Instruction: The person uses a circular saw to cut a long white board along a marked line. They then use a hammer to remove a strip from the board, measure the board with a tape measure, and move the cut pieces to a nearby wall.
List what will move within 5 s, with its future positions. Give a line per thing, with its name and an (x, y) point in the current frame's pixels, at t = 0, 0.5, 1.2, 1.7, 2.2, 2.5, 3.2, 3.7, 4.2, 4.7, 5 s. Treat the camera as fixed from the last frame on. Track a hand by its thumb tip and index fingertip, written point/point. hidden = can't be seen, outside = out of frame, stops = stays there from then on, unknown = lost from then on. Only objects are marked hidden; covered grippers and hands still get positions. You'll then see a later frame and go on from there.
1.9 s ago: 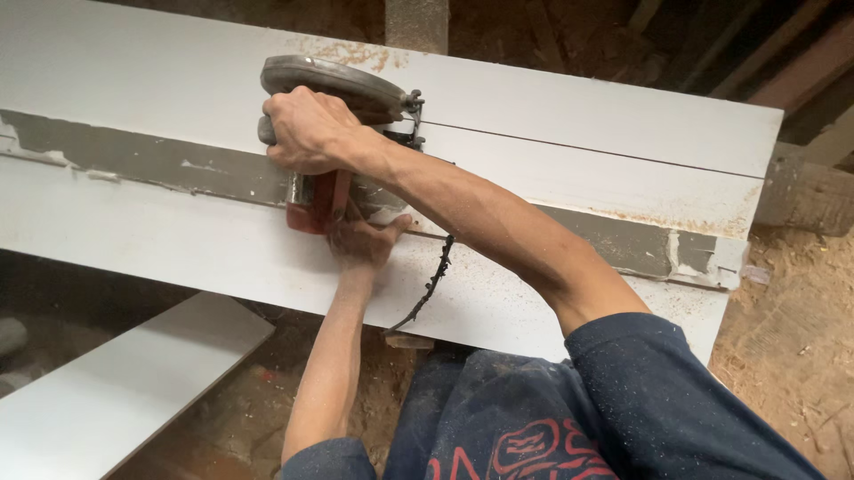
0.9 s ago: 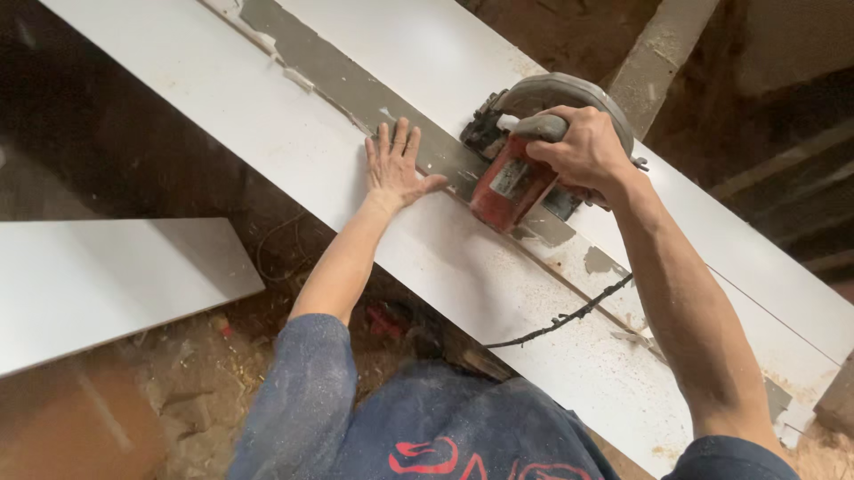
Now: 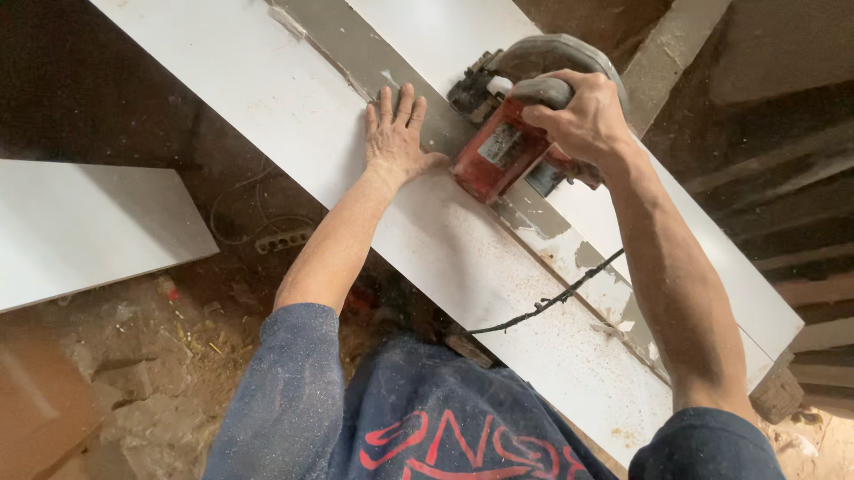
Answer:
red and gray circular saw: (534, 113) (524, 93) (489, 55) (464, 30) (443, 8) (433, 6) outside outside outside outside outside
left hand: (447, 163)/(421, 96) (442, 162)/(418, 96) (440, 163)/(428, 101) (447, 164)/(432, 101) (444, 165)/(420, 96) (368, 96)/(336, 29) (354, 86)/(340, 23) (347, 89)/(344, 28) (361, 89)/(344, 43) (365, 87)/(334, 24) (366, 91)/(338, 29)
right hand: (527, 111)/(526, 84) (514, 93)/(519, 65) (475, 49)/(476, 28) (444, 19)/outside outside outside outside outside outside outside outside

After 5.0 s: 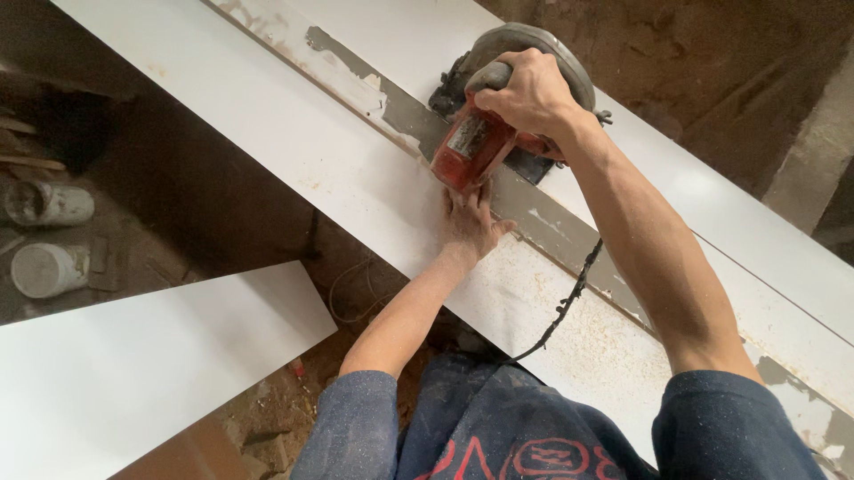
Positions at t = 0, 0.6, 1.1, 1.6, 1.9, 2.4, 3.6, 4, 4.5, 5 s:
red and gray circular saw: (510, 105) (480, 87) (474, 82) (472, 75) (472, 67) (455, 56) (414, 31) (401, 26) (385, 12) outside
left hand: (512, 225)/(483, 175) (513, 226)/(485, 177) (465, 209)/(458, 178) (391, 126)/(335, 69) (391, 124)/(338, 69) (391, 123)/(337, 70) (377, 116)/(339, 70) (379, 119)/(339, 72) (380, 126)/(341, 73) (388, 115)/(368, 75)
right hand: (486, 99)/(488, 84) (458, 81)/(465, 69) (452, 84)/(459, 67) (453, 81)/(457, 60) (448, 76)/(452, 59) (430, 63)/(434, 45) (390, 32)/(395, 17) (378, 26)/(384, 9) (360, 10)/outside outside

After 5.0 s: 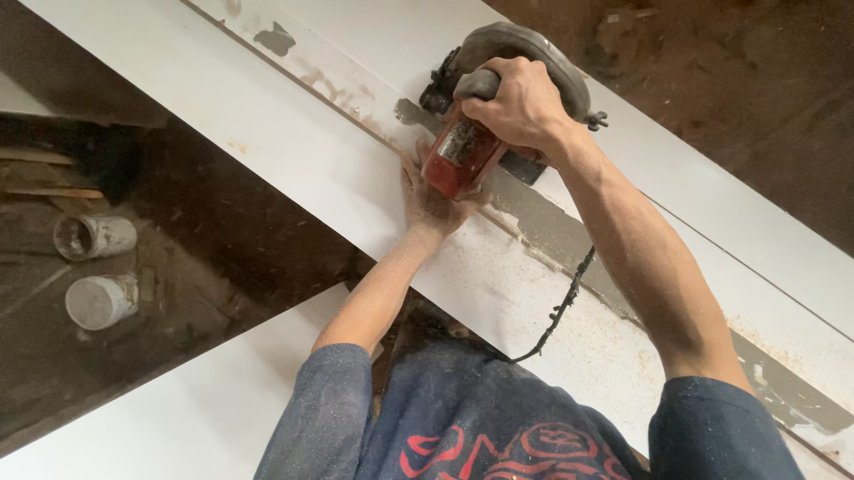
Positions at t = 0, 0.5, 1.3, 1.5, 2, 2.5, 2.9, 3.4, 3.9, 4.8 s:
red and gray circular saw: (496, 104) (487, 100) (453, 80) (439, 77) (415, 65) (395, 54) (380, 45) (351, 24) (341, 11) outside
left hand: (494, 200)/(466, 152) (440, 178)/(408, 122) (413, 152)/(367, 86) (411, 150)/(366, 86) (403, 140)/(365, 84) (396, 147)/(369, 90) (394, 144)/(364, 85) (401, 149)/(374, 93) (409, 151)/(367, 81) (414, 153)/(366, 86)
right hand: (472, 105)/(474, 83) (463, 101)/(465, 82) (441, 89)/(446, 66) (426, 82)/(432, 58) (401, 68)/(407, 49) (381, 54)/(388, 34) (365, 43)/(373, 22) (331, 21)/outside (317, 9)/outside outside

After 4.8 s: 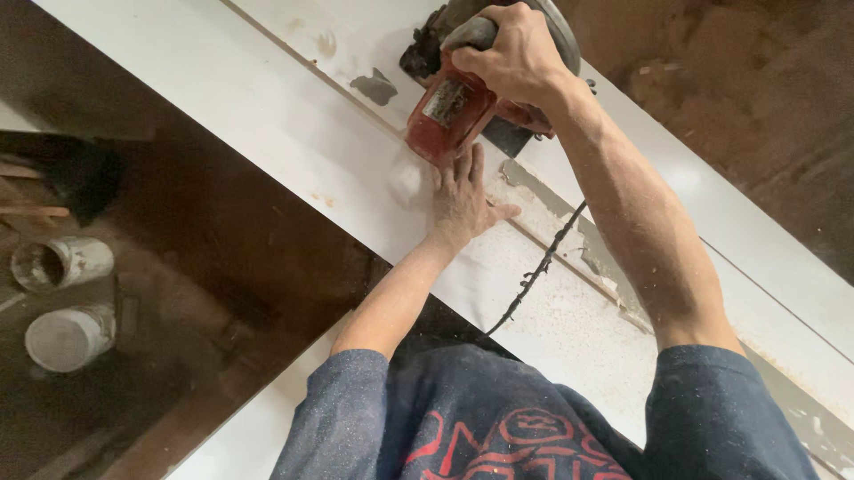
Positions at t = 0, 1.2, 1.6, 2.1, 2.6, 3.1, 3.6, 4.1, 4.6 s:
red and gray circular saw: (486, 64) (464, 33) (461, 31) (436, 17) outside outside outside outside outside
left hand: (518, 214)/(474, 143) (371, 81)/(337, 13) (360, 82)/(309, 6) (361, 83)/(309, 10) (358, 79)/(307, 5) (354, 77)/(309, 8) (343, 89)/(314, 10) (346, 81)/(319, 16) (355, 73)/outside
right hand: (465, 56)/(459, 42) (444, 42)/(443, 14) (444, 44)/(449, 16) (423, 32)/(432, 7) (389, 3)/outside outside outside outside outside

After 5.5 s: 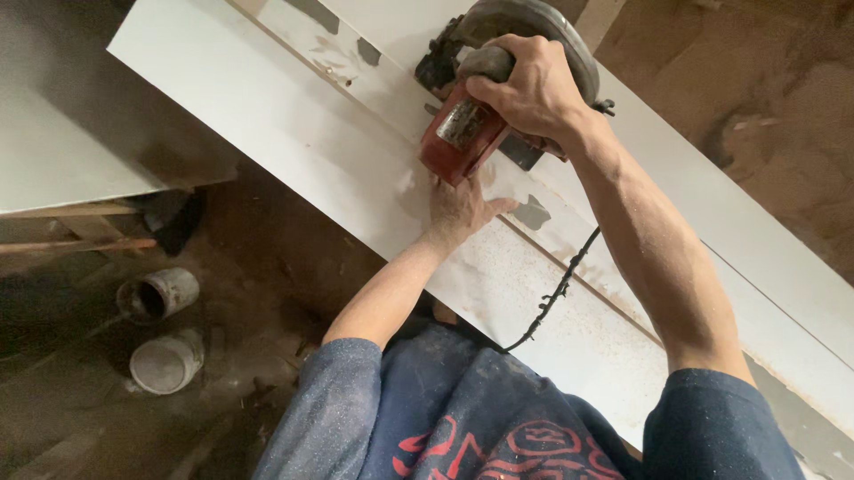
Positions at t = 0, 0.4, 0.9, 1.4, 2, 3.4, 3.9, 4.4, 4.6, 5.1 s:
red and gray circular saw: (500, 80) (484, 67) (468, 54) (458, 60) (435, 47) outside outside outside outside outside
left hand: (515, 209)/(481, 142) (516, 206)/(474, 138) (515, 207)/(472, 141) (408, 142)/(380, 85) (398, 110)/(353, 50) (393, 108)/(370, 51) (395, 112)/(361, 43) (397, 113)/(356, 58) stops
right hand: (476, 83)/(481, 54) (458, 68)/(466, 43) (442, 55)/(450, 32) (434, 61)/(443, 37) (418, 51)/(421, 18) outside outside outside outside outside

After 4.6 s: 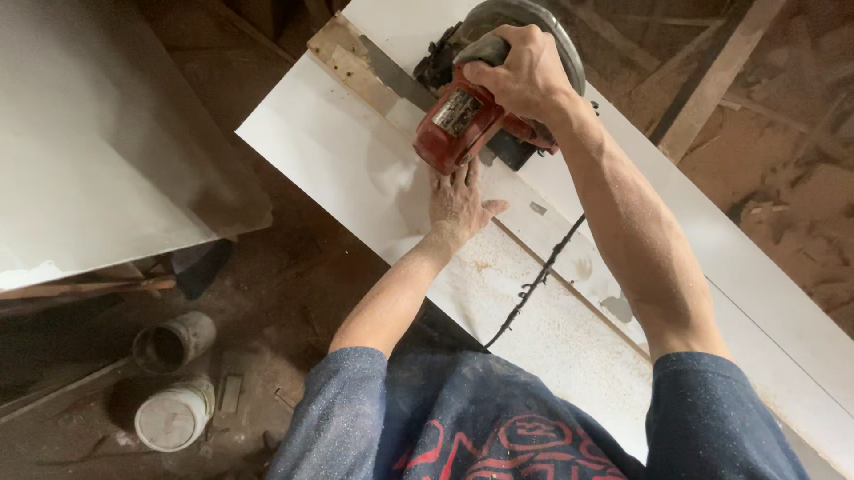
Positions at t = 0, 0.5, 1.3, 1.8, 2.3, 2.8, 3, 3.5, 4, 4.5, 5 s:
red and gray circular saw: (495, 79) (476, 57) (469, 48) (473, 34) (465, 30) (438, 5) outside outside outside outside outside
left hand: (507, 204)/(470, 149) (505, 203)/(472, 151) (455, 185)/(448, 130) (344, 53)/(308, 14) (349, 54)/(322, 40) (348, 54)/(329, 42) (349, 58)/(325, 41) (350, 58)/(324, 43) (339, 52)/(331, 41) (340, 55)/(325, 54) (334, 61)/(329, 51)
right hand: (473, 68)/(484, 51) (454, 49)/(463, 31) (447, 42)/(449, 24) (447, 38)/(453, 19) (442, 39)/(452, 14) (414, 10)/outside outside outside outside outside outside

